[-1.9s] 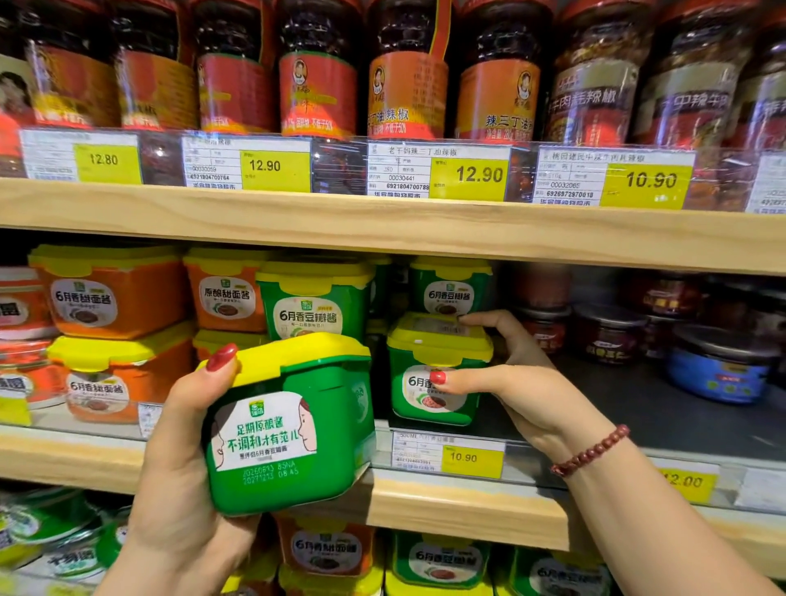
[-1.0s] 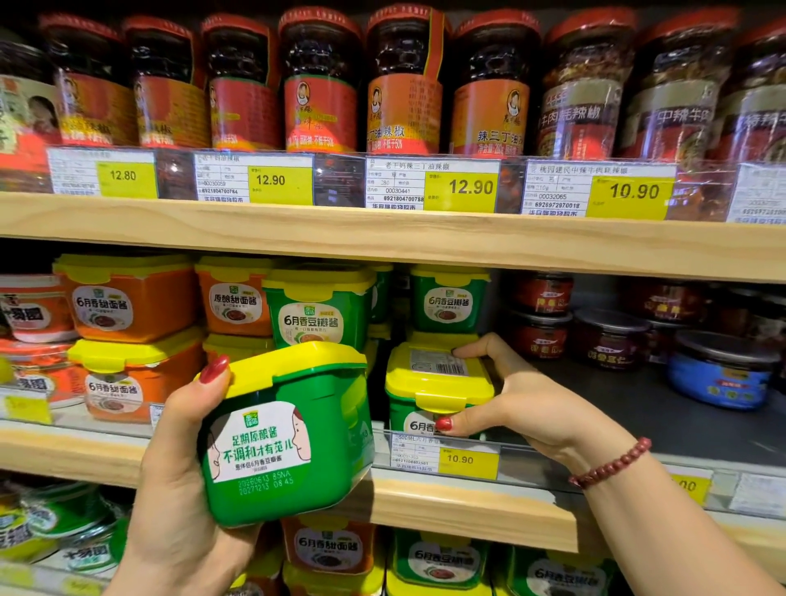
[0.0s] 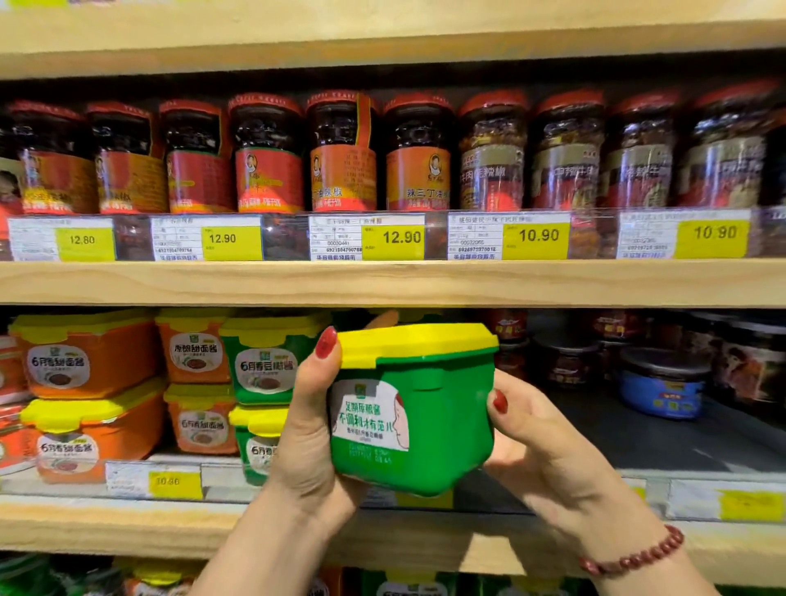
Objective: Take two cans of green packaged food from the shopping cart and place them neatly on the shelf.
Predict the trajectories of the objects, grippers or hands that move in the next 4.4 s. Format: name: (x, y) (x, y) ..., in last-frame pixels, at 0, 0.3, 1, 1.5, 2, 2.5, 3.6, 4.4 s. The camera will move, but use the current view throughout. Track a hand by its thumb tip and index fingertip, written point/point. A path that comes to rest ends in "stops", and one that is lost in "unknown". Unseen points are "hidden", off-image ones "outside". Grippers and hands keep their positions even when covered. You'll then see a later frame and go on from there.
green tub with yellow lid: (413, 406) (437, 391) (416, 376) (402, 361) (399, 360) (386, 359) (377, 366) hidden
left hand: (343, 359)/(413, 317) (380, 331)/(410, 310) (346, 363)/(361, 339) (335, 360)/(362, 342) (364, 370)/(371, 342) (370, 382)/(375, 376) (368, 452)/(366, 411) unknown
right hand: (481, 409)/(422, 368) (517, 414)/(456, 358) (412, 410)/(472, 322) (374, 384)/(433, 317) (405, 369)/(431, 348) (396, 391)/(414, 360) (448, 449)/(463, 420) unknown

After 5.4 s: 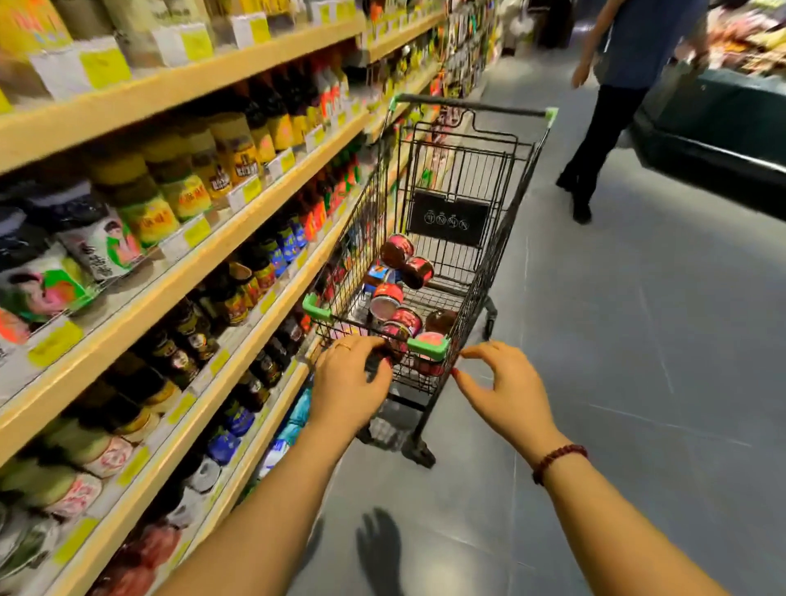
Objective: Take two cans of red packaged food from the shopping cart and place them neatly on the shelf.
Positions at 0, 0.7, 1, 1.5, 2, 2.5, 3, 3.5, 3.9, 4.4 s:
red-label chili sauce jar: (386, 301) (386, 301) (386, 301) (386, 301) (386, 301) (386, 301) (383, 300) (389, 261) (399, 240) (393, 252)
left hand: (383, 360)/(380, 341) (440, 274)/(426, 274) (431, 258)/(418, 255) (405, 242)/(392, 241) (406, 249)/(394, 251) (401, 277)/(393, 292) (398, 303)/(391, 306) (414, 259)/(386, 267) (412, 240)/(389, 241) (387, 238)/(380, 251)
right hand: (454, 370)/(459, 355) (500, 254)/(494, 246) (482, 231)/(477, 223) (444, 211)/(440, 206) (424, 227)/(420, 226) (398, 284)/(398, 289) (391, 305)/(389, 295) (393, 260)/(391, 254) (405, 229)/(404, 226) (417, 240)/(419, 251)

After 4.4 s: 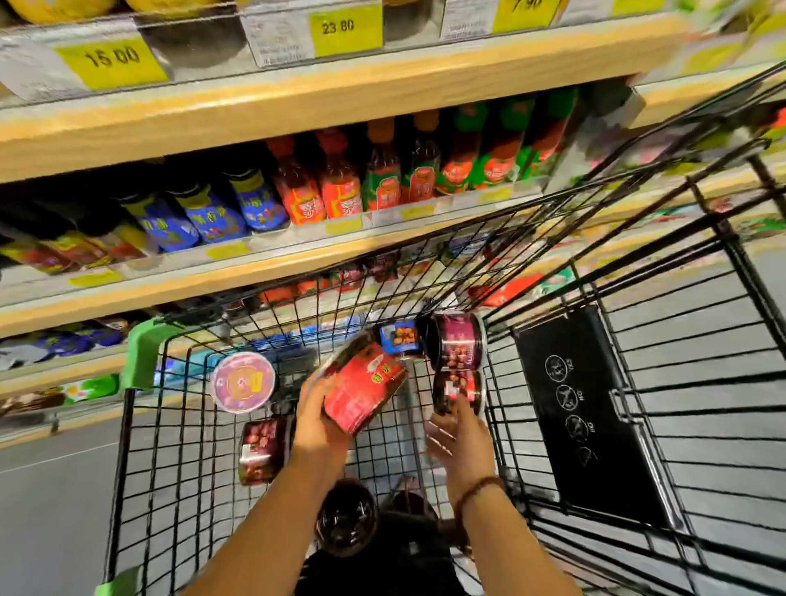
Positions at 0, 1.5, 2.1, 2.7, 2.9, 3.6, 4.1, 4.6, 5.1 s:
red-label chili sauce jar: (361, 383) (324, 428) (143, 525) hidden hidden hidden hidden hidden hidden
red-label chili sauce jar: (459, 391) (433, 421) (389, 499) hidden hidden hidden hidden hidden hidden
left hand: (339, 373)/(343, 359) (293, 416)/(316, 397) outside/(90, 460) unknown
right hand: (452, 395)/(440, 406) (439, 419)/(436, 411) outside/(385, 379) unknown

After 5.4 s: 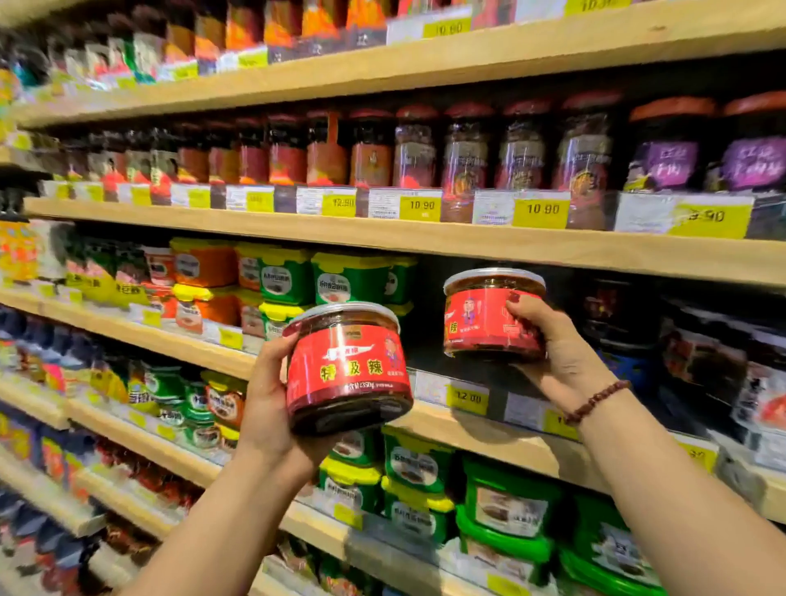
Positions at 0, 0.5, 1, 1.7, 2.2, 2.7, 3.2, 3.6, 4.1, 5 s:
red-label chili sauce jar: (348, 369) (336, 333) (329, 333) (335, 342) (357, 328) (397, 303) (432, 294) (447, 306) (443, 306) (439, 301)
red-label chili sauce jar: (494, 316) (457, 329) (456, 351) (444, 349) (435, 346) (422, 348) stops
left hand: (303, 338)/(354, 326) (299, 309)/(343, 305) (291, 312)/(336, 310) (298, 313)/(342, 311) (321, 299)/(359, 300) (367, 274)/(404, 279) (416, 265)/(431, 273) (414, 296)/(423, 291) (415, 320)/(414, 301) (413, 331)/(408, 305)
right hand: (506, 310)/(490, 290) (446, 330)/(452, 307) (466, 371)/(457, 330) (422, 336)/(437, 324) (451, 352)/(438, 340) (434, 314)/(431, 291) (419, 306)/(444, 280) (411, 314)/(466, 296) (431, 326)/(452, 314) (429, 336)/(452, 310)

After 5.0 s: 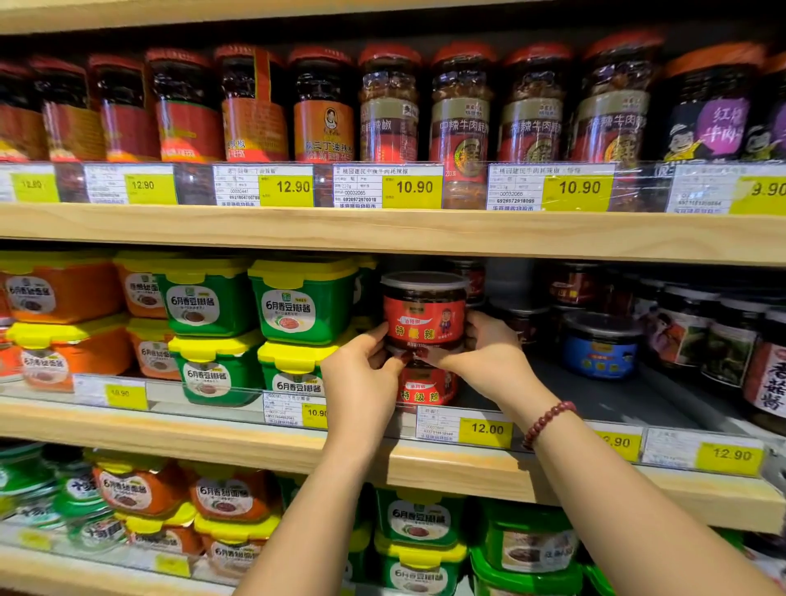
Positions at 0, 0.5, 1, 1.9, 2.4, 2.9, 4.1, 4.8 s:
left hand: (398, 353)/(386, 320) (405, 357)/(400, 327) (682, 524)/(682, 481) unknown
right hand: (419, 357)/(438, 319) (457, 354)/(475, 317) (754, 581)/(755, 533) unknown

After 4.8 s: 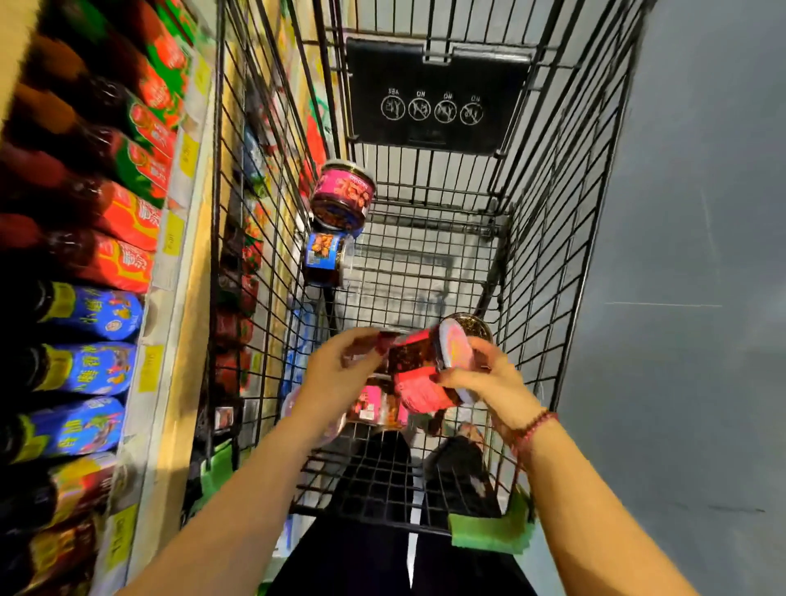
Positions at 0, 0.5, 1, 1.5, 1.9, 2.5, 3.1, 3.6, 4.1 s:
red-label chili sauce jar: (432, 366) (407, 356) (376, 349) (350, 347) (348, 340) (339, 289) (373, 425) hidden hidden
red-label chili sauce jar: (468, 329) (468, 329) (461, 342) (466, 345) (458, 335) (464, 269) (495, 284) outside hidden
left hand: (379, 350)/(383, 329) (413, 384)/(395, 314) (383, 356)/(363, 329) (347, 355)/(338, 337) (351, 344)/(336, 332) (322, 298)/(332, 283) (442, 506)/(358, 407) unknown
right hand: (433, 376)/(454, 345) (405, 335)/(401, 338) (445, 328)/(463, 314) (432, 326)/(476, 311) (435, 308)/(474, 306) (467, 279)/(490, 269) (693, 408)/(519, 284) unknown

